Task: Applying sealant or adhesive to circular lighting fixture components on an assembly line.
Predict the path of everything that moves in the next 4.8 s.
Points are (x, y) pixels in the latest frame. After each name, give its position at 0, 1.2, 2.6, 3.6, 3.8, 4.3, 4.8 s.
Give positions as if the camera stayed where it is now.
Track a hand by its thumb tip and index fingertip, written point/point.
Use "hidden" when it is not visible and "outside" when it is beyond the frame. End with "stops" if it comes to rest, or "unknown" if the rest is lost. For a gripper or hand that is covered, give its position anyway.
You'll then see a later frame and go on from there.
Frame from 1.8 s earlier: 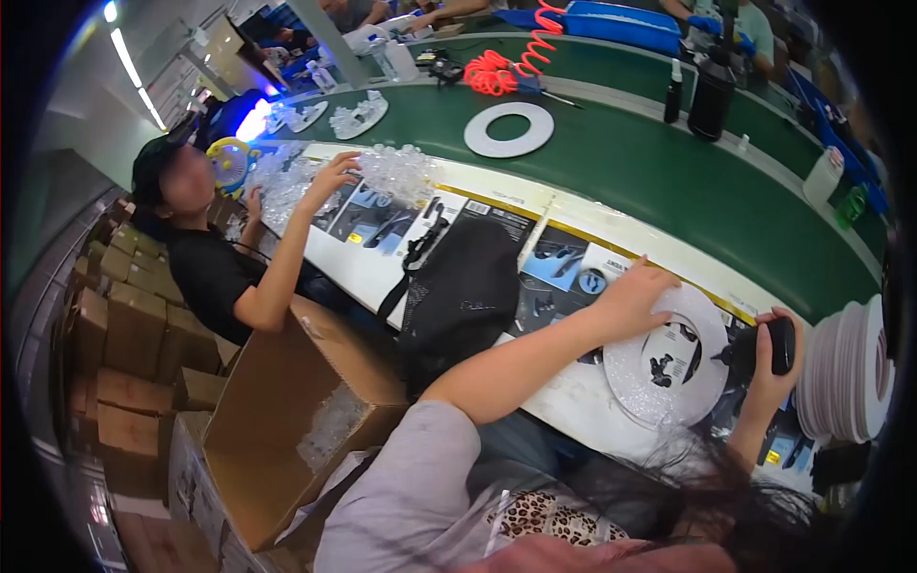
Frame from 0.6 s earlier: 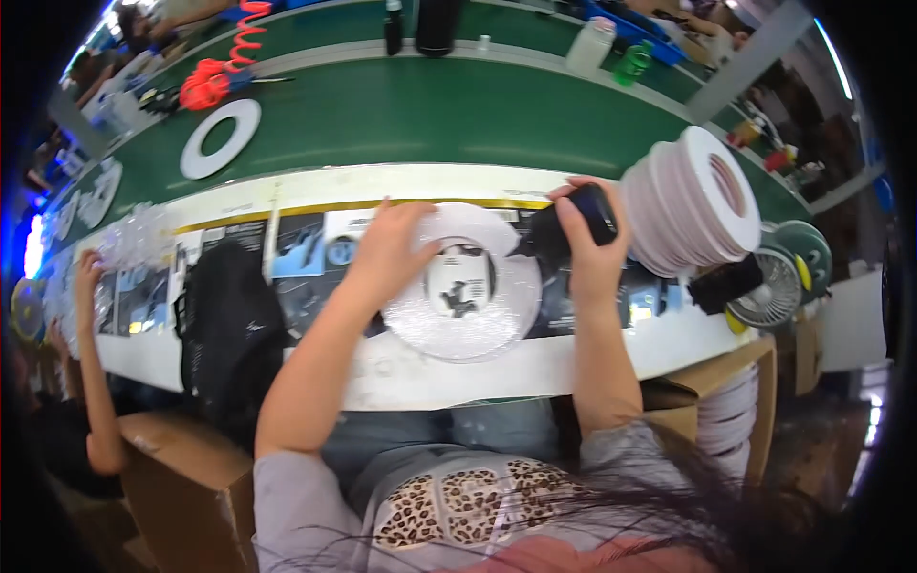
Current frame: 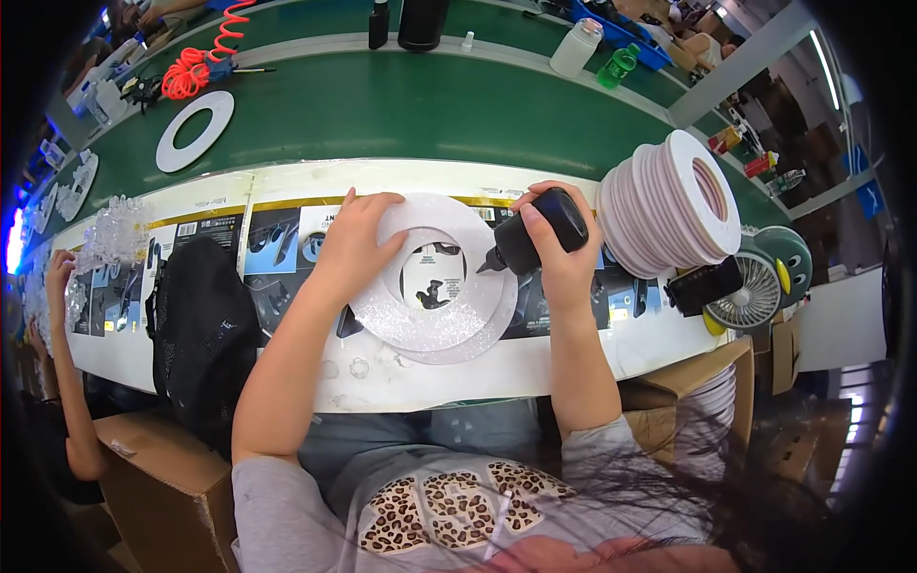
black glue bottle: (539, 233) (528, 234) (550, 226) (551, 221) (555, 223) (550, 224) (547, 223)
right hand: (526, 210)/(532, 193) (519, 209)/(524, 194) (543, 198)/(549, 186) (542, 193)/(550, 182) (549, 194)/(556, 183) (544, 196)/(547, 185) (540, 196)/(542, 186)

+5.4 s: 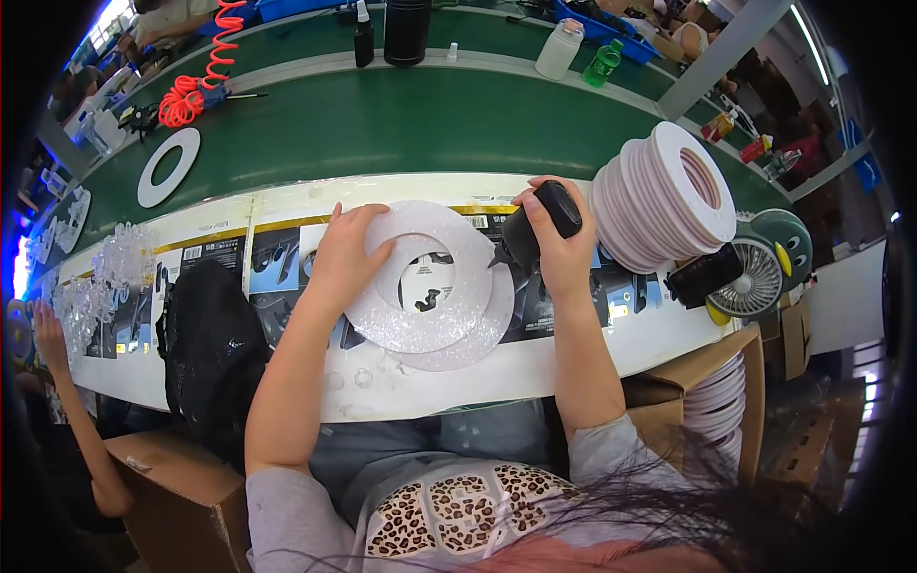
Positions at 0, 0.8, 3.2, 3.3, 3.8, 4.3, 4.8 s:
black glue bottle: (538, 223) (537, 223) (503, 250) (504, 251) (515, 248) (524, 221) (535, 206)
glittery white ring: (417, 276) (417, 276) (417, 273) (415, 274) (413, 275) (419, 256) (409, 250)

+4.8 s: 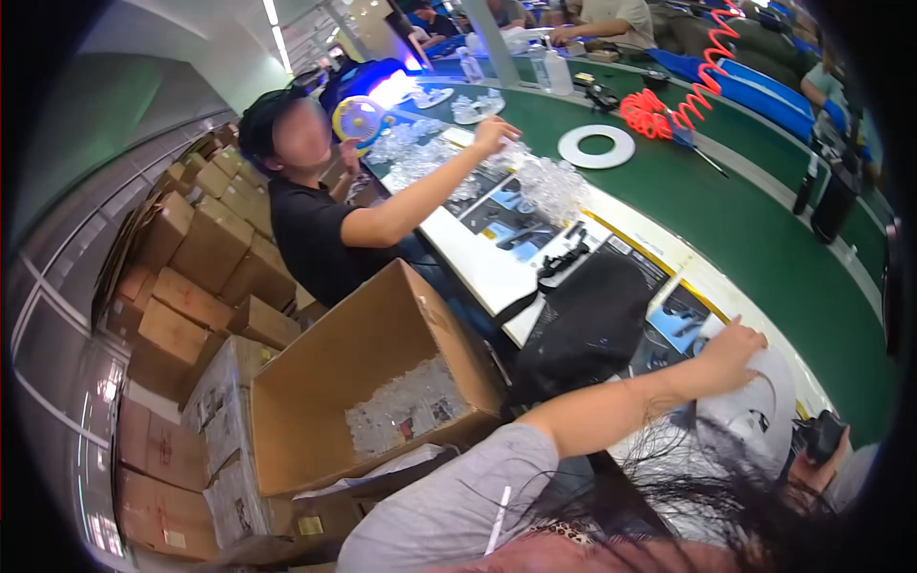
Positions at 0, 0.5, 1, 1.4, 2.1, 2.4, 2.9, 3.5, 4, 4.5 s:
black glue bottle: (818, 434) (822, 418) (813, 431) (803, 451) (786, 449) (785, 448) (785, 445) (786, 432) (792, 430) (793, 446)
glittery white ring: (742, 393) (748, 380) (733, 404) (737, 410) (738, 407) (737, 407) (737, 406) (730, 402) (730, 398) (729, 386)
right hand: (846, 429)/(836, 416) (826, 433)/(821, 417) (834, 421)/(826, 418) (798, 439)/(803, 440) (774, 435)/(783, 436) (772, 435)/(782, 435) (773, 432)/(783, 431) (769, 430)/(787, 422) (775, 427)/(791, 421) (779, 433)/(788, 432)

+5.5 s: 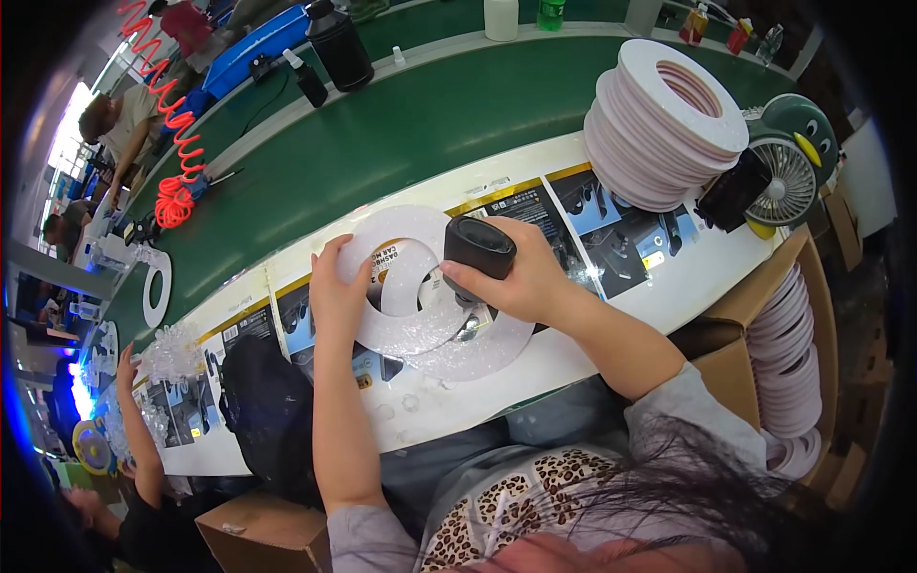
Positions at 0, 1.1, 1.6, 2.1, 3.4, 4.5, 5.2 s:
black glue bottle: (477, 254) (488, 236) (486, 236) (494, 234) (475, 286) (478, 280) (484, 260)
glittery white ring: (404, 279) (405, 277) (405, 278) (406, 279) (443, 286) (441, 287) (425, 283)
left hand: (368, 263)/(350, 237) (366, 263)/(349, 238) (366, 263)/(349, 239) (369, 262)/(351, 239) (377, 266)/(362, 255) (398, 274)/(376, 244) (383, 271)/(361, 242)
right hand: (450, 274)/(460, 251) (458, 254)/(471, 232) (457, 254)/(470, 231) (463, 255)/(478, 234) (452, 306)/(463, 288) (450, 303)/(465, 281) (450, 279)/(473, 267)

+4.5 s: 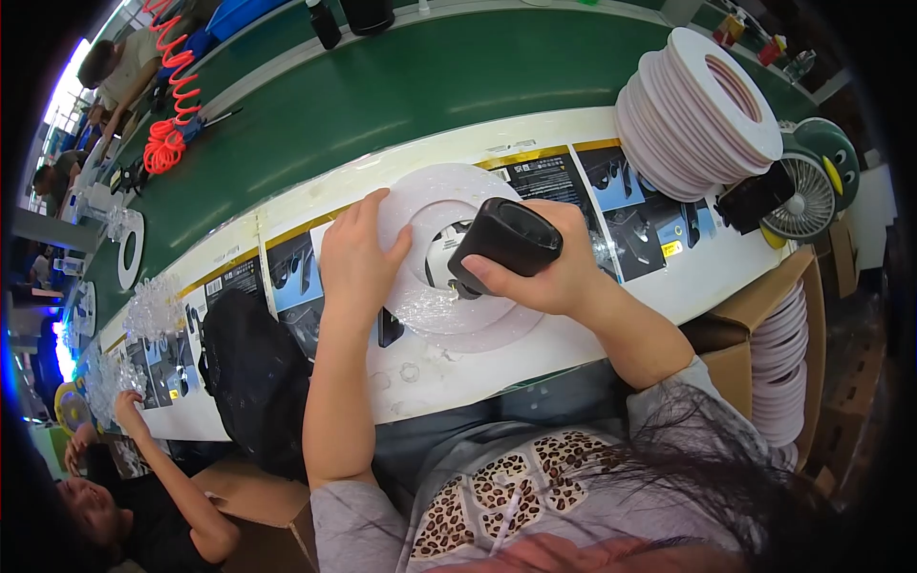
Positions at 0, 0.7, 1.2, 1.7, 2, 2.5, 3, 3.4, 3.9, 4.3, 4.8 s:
black glue bottle: (504, 245) (513, 225) (512, 222) (510, 222) (513, 220) (518, 229) (508, 236) (505, 236) (507, 234) (505, 256) (481, 275)
glittery white ring: (451, 248) (435, 242) (436, 242) (437, 243) (439, 241) (426, 239) stops
left hand: (405, 230)/(384, 195) (389, 225)/(367, 192) (388, 225)/(368, 192) (388, 225)/(368, 192) (389, 225)/(368, 192) (379, 222)/(357, 191) unknown
right hand: (471, 267)/(489, 245) (474, 241)/(498, 230) (476, 238)/(495, 228) (478, 239)/(494, 226) (480, 238)/(496, 225) (486, 248)/(503, 235) (478, 256)/(496, 242) (475, 258)/(492, 243) (478, 257)/(494, 242) (470, 284)/(485, 262) (448, 305)/(472, 287)

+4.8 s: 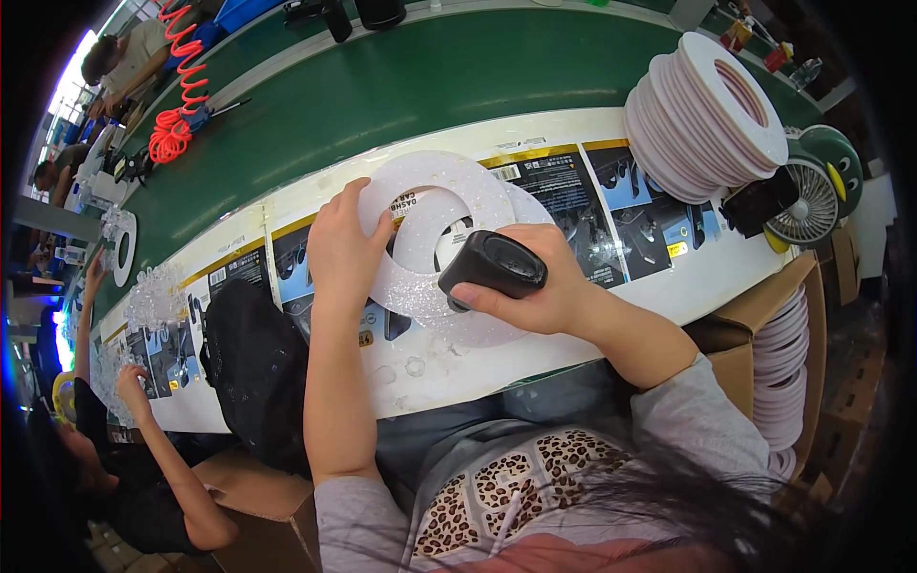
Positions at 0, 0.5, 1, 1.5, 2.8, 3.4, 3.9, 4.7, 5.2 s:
black glue bottle: (491, 268) (490, 266) (495, 241) (520, 187) (499, 249) (498, 254) (489, 259) (491, 267) (485, 274)
glittery white ring: (433, 230) (432, 231) (431, 233) (428, 256) (225, 133) stops
glittery white ring: (474, 265) (474, 265) (474, 265) (474, 265) (473, 262) (450, 251) (452, 251) (437, 243) (440, 241)
right hand: (457, 297)/(482, 280) (456, 295)/(478, 281) (466, 261)/(473, 245) (532, 147)/(517, 174) (474, 271)/(483, 257) (471, 277)/(479, 261) (463, 280)/(469, 265) (463, 295)/(472, 271) (459, 300)/(468, 283)

